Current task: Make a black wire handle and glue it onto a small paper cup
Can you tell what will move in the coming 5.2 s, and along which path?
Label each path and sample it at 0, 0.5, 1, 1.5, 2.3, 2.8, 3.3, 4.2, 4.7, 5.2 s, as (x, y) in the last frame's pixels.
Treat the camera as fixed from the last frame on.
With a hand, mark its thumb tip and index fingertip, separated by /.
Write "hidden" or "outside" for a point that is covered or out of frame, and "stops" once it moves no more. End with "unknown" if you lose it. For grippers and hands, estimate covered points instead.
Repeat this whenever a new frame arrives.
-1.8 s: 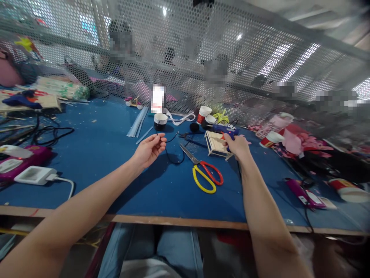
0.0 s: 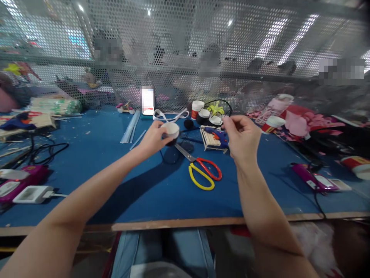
small black paper cup with white rim: (170, 133) (170, 149) (170, 149) (170, 149) (170, 149) (171, 148) (170, 155) (168, 162) stops
black wire handle: (221, 127) (183, 131) (173, 126) (173, 130) (173, 133) (172, 134) (171, 146) hidden hidden hidden
left hand: (172, 140)/(168, 137) (161, 129)/(157, 124) (168, 128)/(169, 129) (169, 133)/(168, 133) (168, 135)/(167, 137) (169, 157)/(174, 138) (173, 165)/(171, 146) (176, 172)/(176, 155) (179, 175)/(176, 157) (179, 177)/(176, 157)
right hand: (226, 117)/(223, 122) (189, 129)/(190, 132) (181, 132)/(180, 133) (179, 135)/(179, 137) (179, 137)/(178, 138) (179, 140)/(178, 140) (180, 152)/(179, 145) (168, 166)/(170, 167) (169, 167)/(172, 169) (169, 168)/(170, 171)

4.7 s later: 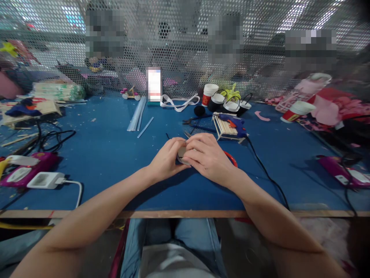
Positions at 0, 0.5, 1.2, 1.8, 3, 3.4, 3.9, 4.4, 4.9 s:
small black paper cup with white rim: (183, 154) (182, 154) (184, 150) (185, 152) (185, 151) (187, 153) (187, 153) (190, 152) (191, 153)
black wire handle: hidden hidden (195, 145) (188, 149) (186, 145) (190, 151) (190, 150) (194, 152) (195, 152)
left hand: (192, 165)/(189, 147) (192, 167)/(189, 146) (189, 164)/(182, 145) (191, 166)/(183, 148) (189, 163)/(183, 149) (189, 164)/(185, 151) (189, 164)/(185, 151) (184, 160)/(185, 156) (186, 163)/(186, 162)
right hand: (183, 157)/(186, 159) (183, 158)/(183, 161) (196, 144)/(194, 139) (198, 145)/(196, 144) (192, 147)/(193, 140) (194, 147)/(194, 147) (196, 147)/(194, 148) (200, 144)/(197, 143) (200, 144)/(198, 144)

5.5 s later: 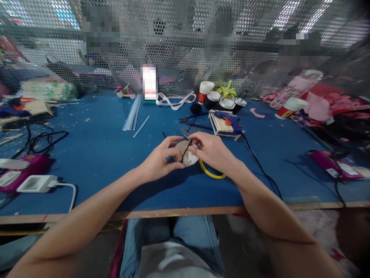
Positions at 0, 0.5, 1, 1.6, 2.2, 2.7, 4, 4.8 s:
black wire handle: (186, 149) (185, 148) (189, 150) (191, 152) (194, 152) (195, 153) (195, 151) (191, 139)
left hand: (184, 166)/(179, 163) (185, 168)/(180, 165) (185, 168)/(181, 165) (183, 166)/(181, 165) (183, 165)/(181, 165) (182, 162)/(181, 163) (184, 165)/(182, 162) (185, 170)/(183, 140)
right hand: (190, 147)/(189, 141) (191, 142)/(190, 145) (189, 147)/(192, 150) (193, 145)/(195, 149) (191, 145)/(195, 149) (193, 143)/(195, 147) (188, 145)/(194, 145) (187, 145)/(187, 135)

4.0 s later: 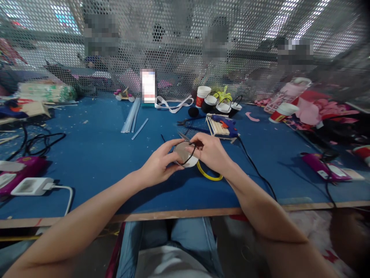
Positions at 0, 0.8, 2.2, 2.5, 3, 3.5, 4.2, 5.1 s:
blue hot glue gun: (227, 124) (227, 124) (227, 116) (213, 128) (204, 136) stops
small black paper cup with white rim: (186, 155) (178, 155) (170, 142) (167, 137) stops
black wire handle: (193, 153) (189, 142) (178, 122) (177, 120) (180, 125) stops
left hand: (182, 167)/(180, 164) (183, 172)/(181, 142) (171, 151)/(168, 134) (165, 143)/(166, 129) (170, 147)/(168, 131) stops
right hand: (186, 147)/(191, 147) (185, 147)/(184, 138) (218, 129)/(215, 132) (208, 140)/(207, 140) (201, 145)/(200, 139) (200, 145)/(202, 144) (201, 146)/(204, 145) (201, 146)/(205, 146)

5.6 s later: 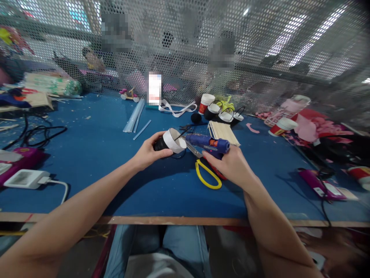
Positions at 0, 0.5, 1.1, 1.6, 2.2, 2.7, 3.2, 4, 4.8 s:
blue hot glue gun: (209, 144) (208, 144) (205, 145) (208, 145) (209, 145) (211, 143) (212, 140) (210, 141) (240, 122)
black wire handle: (184, 132) (185, 133) (185, 134) (185, 133) (186, 135) (182, 126) (181, 122) (183, 126) (178, 120)
left hand: (172, 151)/(171, 135) (173, 154)/(172, 135) (173, 154)/(172, 135) (172, 153)/(171, 135) (173, 155)/(173, 135) (169, 147)/(169, 134) (168, 145)/(170, 134) (169, 148)/(170, 134) (165, 141)/(169, 134)
right hand: (204, 151)/(208, 153) (203, 151)/(205, 150) (202, 153)/(204, 152) (205, 152)/(211, 156) (204, 152)/(210, 155) (205, 152)/(207, 151) (205, 149)/(208, 150) (204, 151)/(207, 150) (233, 126)/(232, 134)

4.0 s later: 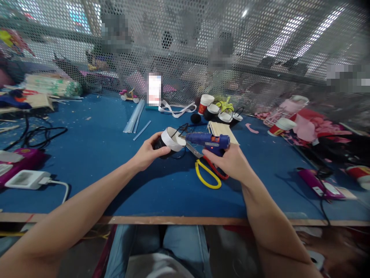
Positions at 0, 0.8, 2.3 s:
blue hot glue gun: (209, 141) (239, 122) (227, 132)
black wire handle: (183, 127) (178, 120) (169, 118)
left hand: (169, 148)/(170, 134) (165, 142)/(169, 135) (172, 150)/(168, 135)
right hand: (204, 151)/(207, 150) (232, 126)/(231, 134) (185, 155)/(184, 150)

